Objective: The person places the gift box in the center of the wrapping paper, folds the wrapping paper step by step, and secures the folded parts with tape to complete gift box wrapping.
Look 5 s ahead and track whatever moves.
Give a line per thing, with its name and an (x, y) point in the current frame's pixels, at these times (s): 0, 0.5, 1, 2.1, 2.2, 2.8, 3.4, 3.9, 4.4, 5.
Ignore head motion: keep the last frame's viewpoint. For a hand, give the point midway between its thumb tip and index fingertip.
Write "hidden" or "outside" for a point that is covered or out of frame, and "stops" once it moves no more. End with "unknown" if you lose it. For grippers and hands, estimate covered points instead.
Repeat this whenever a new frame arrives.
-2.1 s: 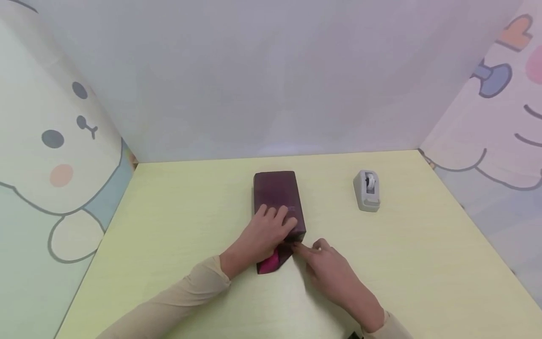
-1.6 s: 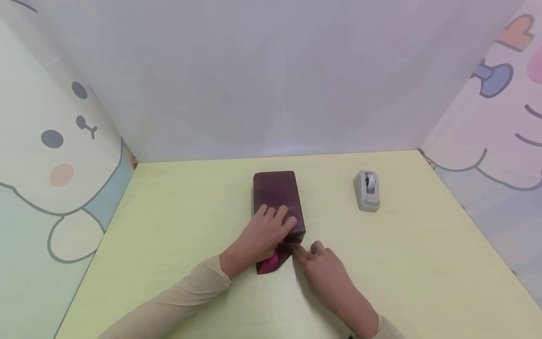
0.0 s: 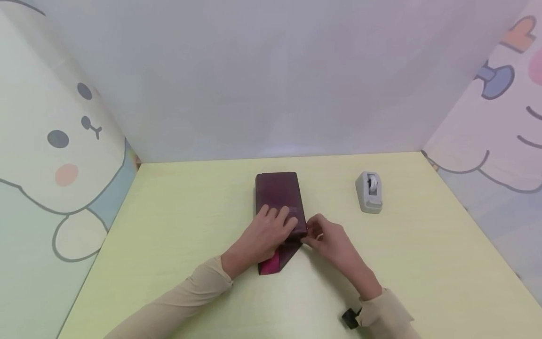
left hand: (285, 233) (284, 232) (275, 232) (264, 260) (265, 262) (274, 248) (281, 233) stops
right hand: (306, 237) (303, 235) (294, 235) (294, 234) (293, 234) (293, 234) (292, 236) (292, 236) (294, 250) (291, 268)

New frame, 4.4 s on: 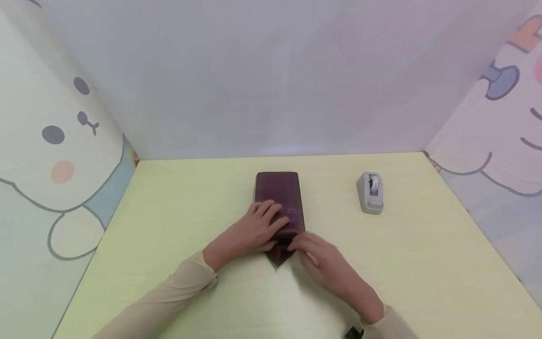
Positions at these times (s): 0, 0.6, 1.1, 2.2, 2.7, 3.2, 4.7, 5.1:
right hand: (294, 251) (291, 269) (292, 276) (283, 258) (285, 258) (283, 264) (297, 278) (288, 269)

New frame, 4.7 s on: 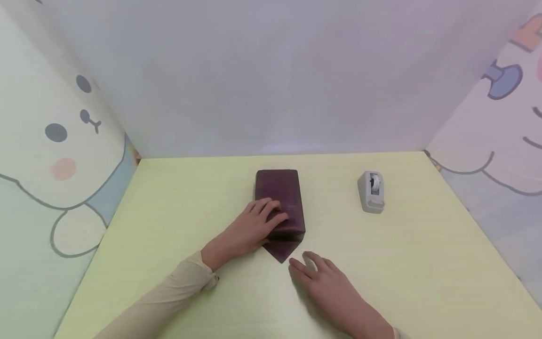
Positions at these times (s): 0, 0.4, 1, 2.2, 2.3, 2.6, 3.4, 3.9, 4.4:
right hand: (299, 276) (289, 267) (289, 231) (276, 266) (278, 269) (288, 273) (310, 255) (393, 198) (383, 198)

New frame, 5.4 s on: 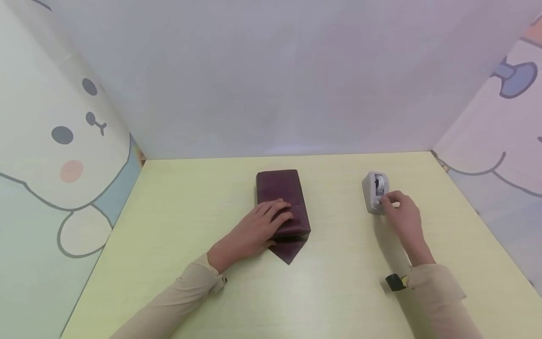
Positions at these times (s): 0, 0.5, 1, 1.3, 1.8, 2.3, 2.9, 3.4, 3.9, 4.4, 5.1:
piece of clear tape: (382, 202) (378, 205) (321, 243) (295, 260) hidden hidden hidden hidden hidden hidden hidden
right hand: (388, 199) (395, 205) (326, 243) (295, 269) (292, 264) (295, 255) (294, 245) (288, 239) (287, 235) (321, 215) (393, 201)

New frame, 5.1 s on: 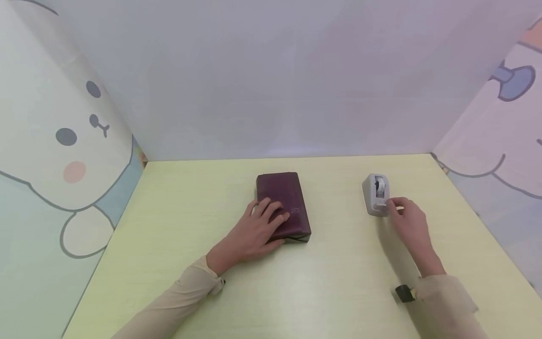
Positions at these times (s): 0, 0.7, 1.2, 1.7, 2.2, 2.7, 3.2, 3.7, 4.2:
piece of clear tape: hidden hidden (384, 206) (382, 215) (360, 220) (298, 213) (286, 216) (285, 209) (285, 206)
right hand: (393, 202) (389, 201) (389, 215) (388, 226) (363, 225) (304, 235) (291, 239) (289, 232) (287, 229)

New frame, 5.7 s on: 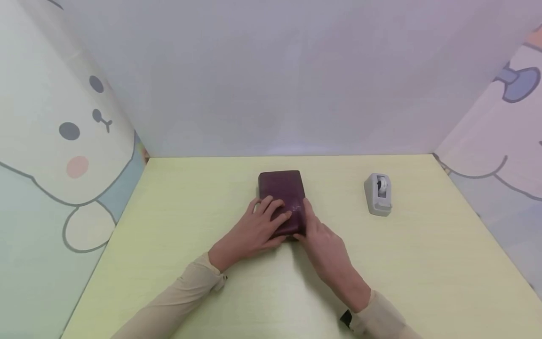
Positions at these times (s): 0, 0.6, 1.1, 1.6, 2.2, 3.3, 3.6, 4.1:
gift box in dark purple wrapping paper: (283, 204) (283, 205) (283, 206) (284, 206) (292, 222) (292, 234) stops
left hand: (289, 229) (288, 229) (275, 210) (268, 212) (270, 232) (272, 217) (269, 215) (267, 214)
right hand: (301, 221) (302, 219) (311, 209) (305, 210) (313, 237) (315, 218) stops

